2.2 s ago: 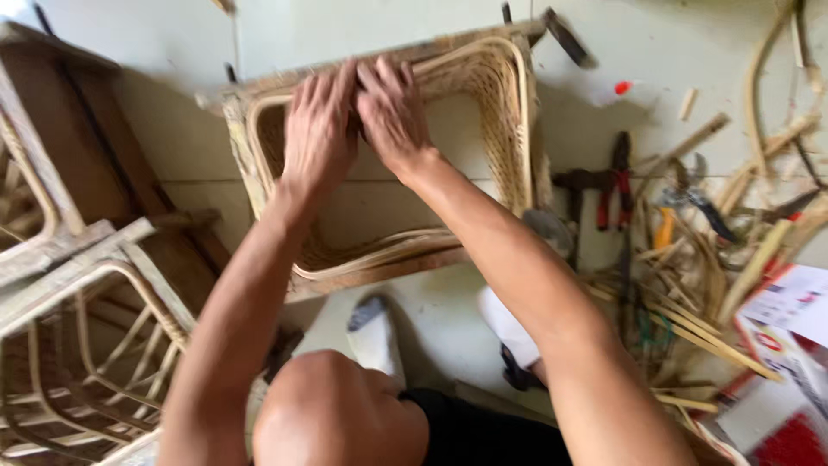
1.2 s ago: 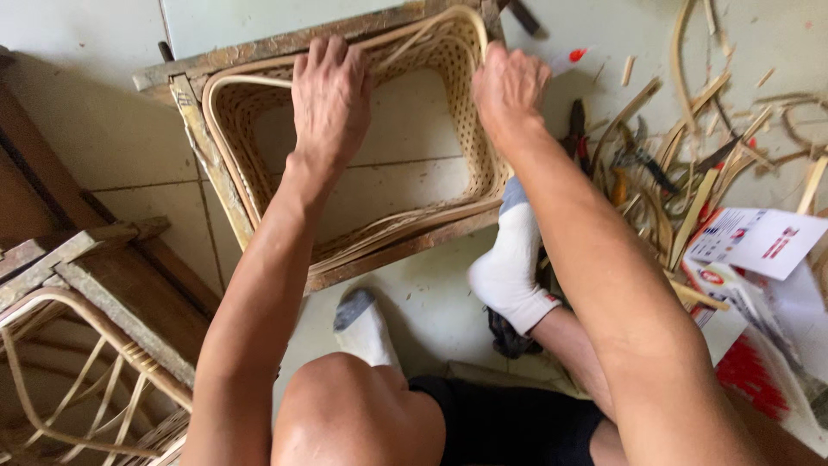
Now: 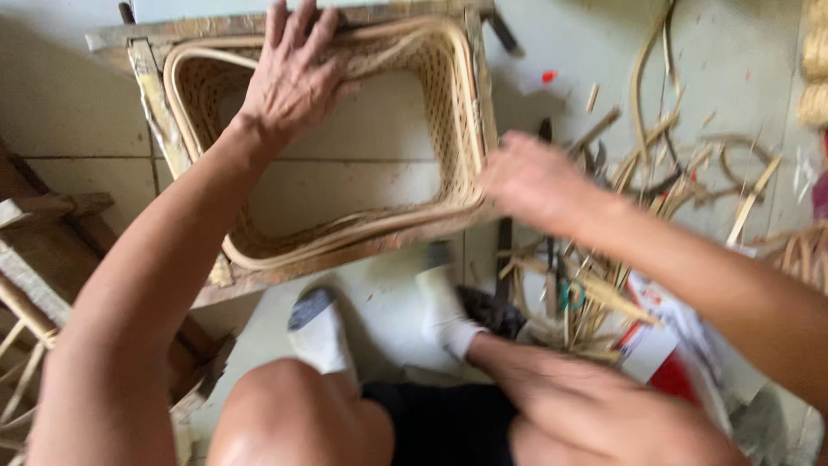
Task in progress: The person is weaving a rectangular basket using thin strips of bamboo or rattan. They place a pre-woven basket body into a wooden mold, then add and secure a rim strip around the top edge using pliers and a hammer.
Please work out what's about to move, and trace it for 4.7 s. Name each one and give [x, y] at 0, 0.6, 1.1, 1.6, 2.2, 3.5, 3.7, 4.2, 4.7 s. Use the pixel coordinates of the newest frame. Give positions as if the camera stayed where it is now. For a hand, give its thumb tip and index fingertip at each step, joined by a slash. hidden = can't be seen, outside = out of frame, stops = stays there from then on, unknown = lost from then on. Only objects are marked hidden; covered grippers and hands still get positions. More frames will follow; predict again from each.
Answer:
thin bamboo rim strip: [362, 67] [358, 89] [353, 81] [325, 98] [312, 94] [349, 86] [355, 92] [348, 78] [352, 94]
left hand: [359, 84]/[339, 63] [364, 92]/[323, 10] [357, 94]/[309, 17] [239, 66]/outside [254, 149]/[156, 66] [358, 95]/[313, 29] [360, 98]/[320, 34] [332, 77]/[314, 22] [352, 86]/[312, 26]
right hand: [500, 189]/[496, 191] [468, 224]/[473, 210] [332, 272]/[308, 220] [337, 126]/[331, 122] [348, 248]/[351, 232] [338, 262]/[314, 243] [355, 294]/[328, 234] [263, 217]/[265, 205] [229, 203]/[228, 197]

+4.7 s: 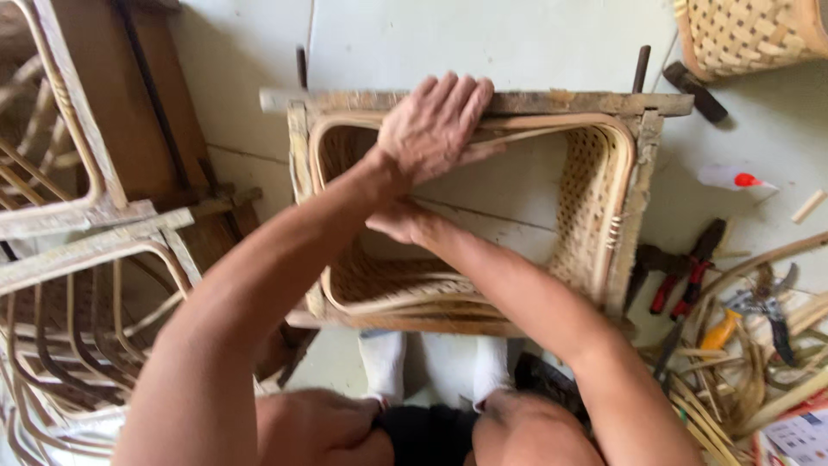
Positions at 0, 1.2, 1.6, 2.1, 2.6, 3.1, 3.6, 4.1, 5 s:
thin bamboo rim strip: [498, 138] [497, 140] [503, 139] [516, 130] [449, 138] [474, 135] [457, 141] [463, 134] [497, 141]
left hand: [500, 142]/[480, 67] [506, 151]/[482, 81] [504, 146]/[483, 84] [507, 161]/[524, 89] [469, 342]/[468, 291] [479, 344]/[476, 300] [469, 327]/[488, 288] [470, 319]/[479, 298] [513, 162]/[477, 91]
right hand: [348, 210]/[349, 200] [435, 350]/[435, 278] [442, 348]/[439, 296] [442, 349]/[447, 279] [467, 235]/[465, 223] [514, 366]/[524, 301] [487, 138]/[463, 158] [495, 131]/[477, 145] [440, 346]/[431, 286]

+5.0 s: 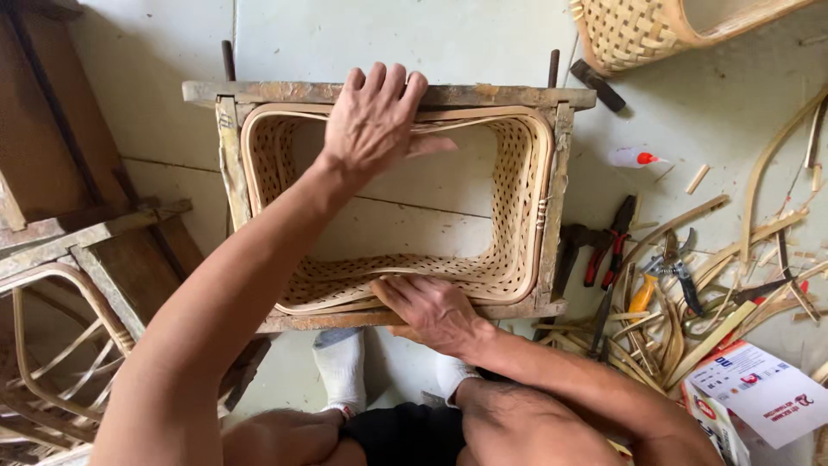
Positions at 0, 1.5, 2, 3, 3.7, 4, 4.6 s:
thin bamboo rim strip: [427, 128] [426, 117] [450, 108] [391, 121] [388, 130] [388, 125] [383, 133]
left hand: [443, 147]/[402, 82] [425, 127]/[414, 85] [474, 119]/[439, 47] [413, 322]/[411, 287] [416, 303]/[418, 290] [418, 308]/[420, 280] [401, 330]/[398, 262]
right hand: [396, 336]/[380, 276] [542, 94]/[520, 98] [393, 314]/[384, 269] [454, 321]/[448, 285] [247, 219]/[278, 204] [238, 216]/[277, 210] [349, 207]/[344, 187]

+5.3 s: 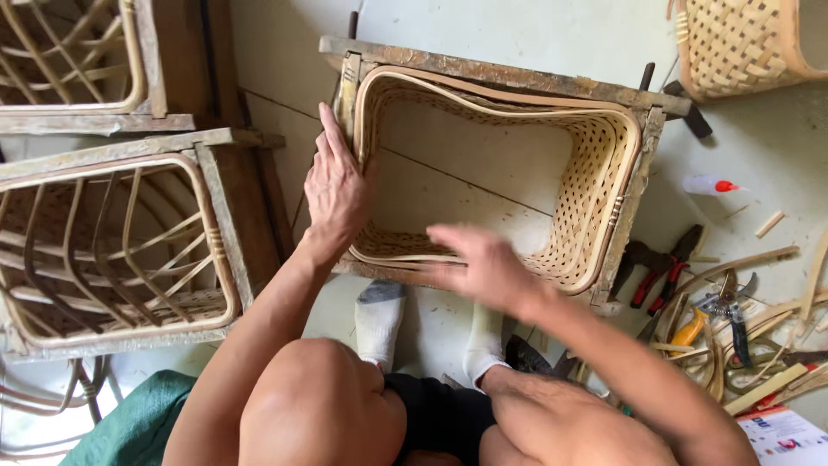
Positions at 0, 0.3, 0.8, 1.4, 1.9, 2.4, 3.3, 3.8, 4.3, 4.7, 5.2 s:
thin bamboo rim strip: [492, 113] [503, 105] [552, 99] [505, 69] stops
long narrow bamboo strip: hidden hidden outside outside outside outside [609, 140] [579, 133] [590, 164] [598, 167] [515, 109]
left hand: [376, 154]/[315, 105] [363, 157]/[316, 104] [396, 150]/[358, 123] [393, 154]/[362, 105] [404, 137]/[372, 93] [389, 130]/[374, 119] [391, 126]/[370, 92] [380, 127]/[349, 75] [379, 118]/[383, 76] [382, 126]/[388, 85] [346, 67]/[336, 55]
right hand: [427, 261]/[433, 227] [368, 153]/[384, 143] [416, 114]/[429, 107] outside outside outside [423, 42]/[411, 17] [399, 89]/[380, 69] [408, 102]/[394, 92] [406, 108]/[393, 102] outside

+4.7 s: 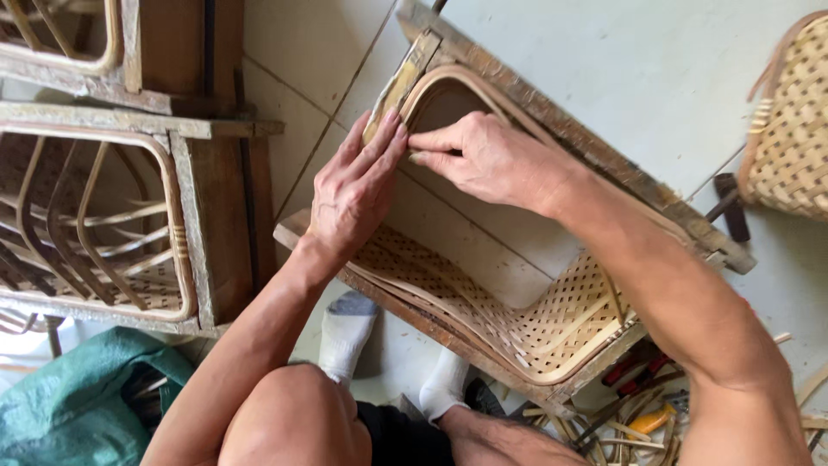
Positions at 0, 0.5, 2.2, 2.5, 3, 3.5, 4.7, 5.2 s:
long narrow bamboo strip: [612, 293] [548, 183] stops
long wide bamboo strip: hidden hidden [611, 270] [568, 286] [565, 302] [564, 300] [512, 217] [512, 217]
left hand: [386, 167]/[403, 130] [357, 79]/[348, 57] [382, 214]/[360, 163] [370, 207]/[359, 167] [365, 200]/[352, 161] [367, 213]/[390, 178] [407, 213]/[373, 137] [417, 279]/[425, 238]
right hand: [418, 163]/[405, 145] [498, 41]/[508, 30] [548, 111]/[542, 117] [429, 185]/[416, 153] [421, 208]/[402, 179] [416, 222]/[401, 198] outside outside

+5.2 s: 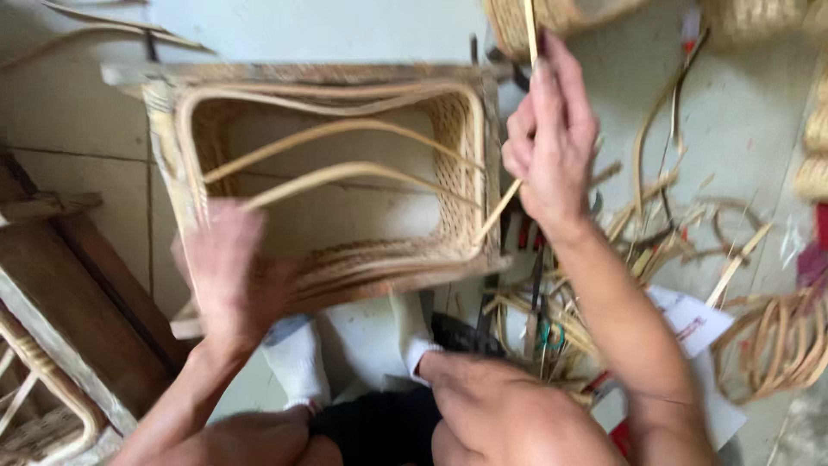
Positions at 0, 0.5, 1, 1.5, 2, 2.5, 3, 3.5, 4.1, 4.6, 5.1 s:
thin bamboo rim strip: [339, 110] [339, 110] [339, 110] [271, 85] [280, 82] [344, 96] stops
short thin bamboo strip: [528, 110] [481, 171] [471, 170] [452, 178] [455, 182] [455, 161] stops
short curved bamboo strip: hidden hidden hidden hidden hidden outside [119, 9] outside [455, 168] [432, 169] [437, 161]
left hand: [292, 256]/[260, 210] [387, 294]/[392, 247] [387, 289]/[397, 252] [408, 100]/[376, 46] [411, 90]/[382, 53] [76, 15]/outside [112, 12]/[109, 10] outside [363, 290]/[364, 243] [360, 287]/[369, 255] [358, 283]/[366, 256]
right hand: [545, 75]/[535, 30] [491, 121]/[490, 98] [467, 122]/[474, 91] [443, 113]/[444, 89] [441, 119]/[438, 95] [473, 137]/[476, 111] [461, 145]/[461, 124] [483, 156]/[495, 117] [463, 81]/[432, 65] [408, 97]/[414, 68] [425, 112]/[432, 81]

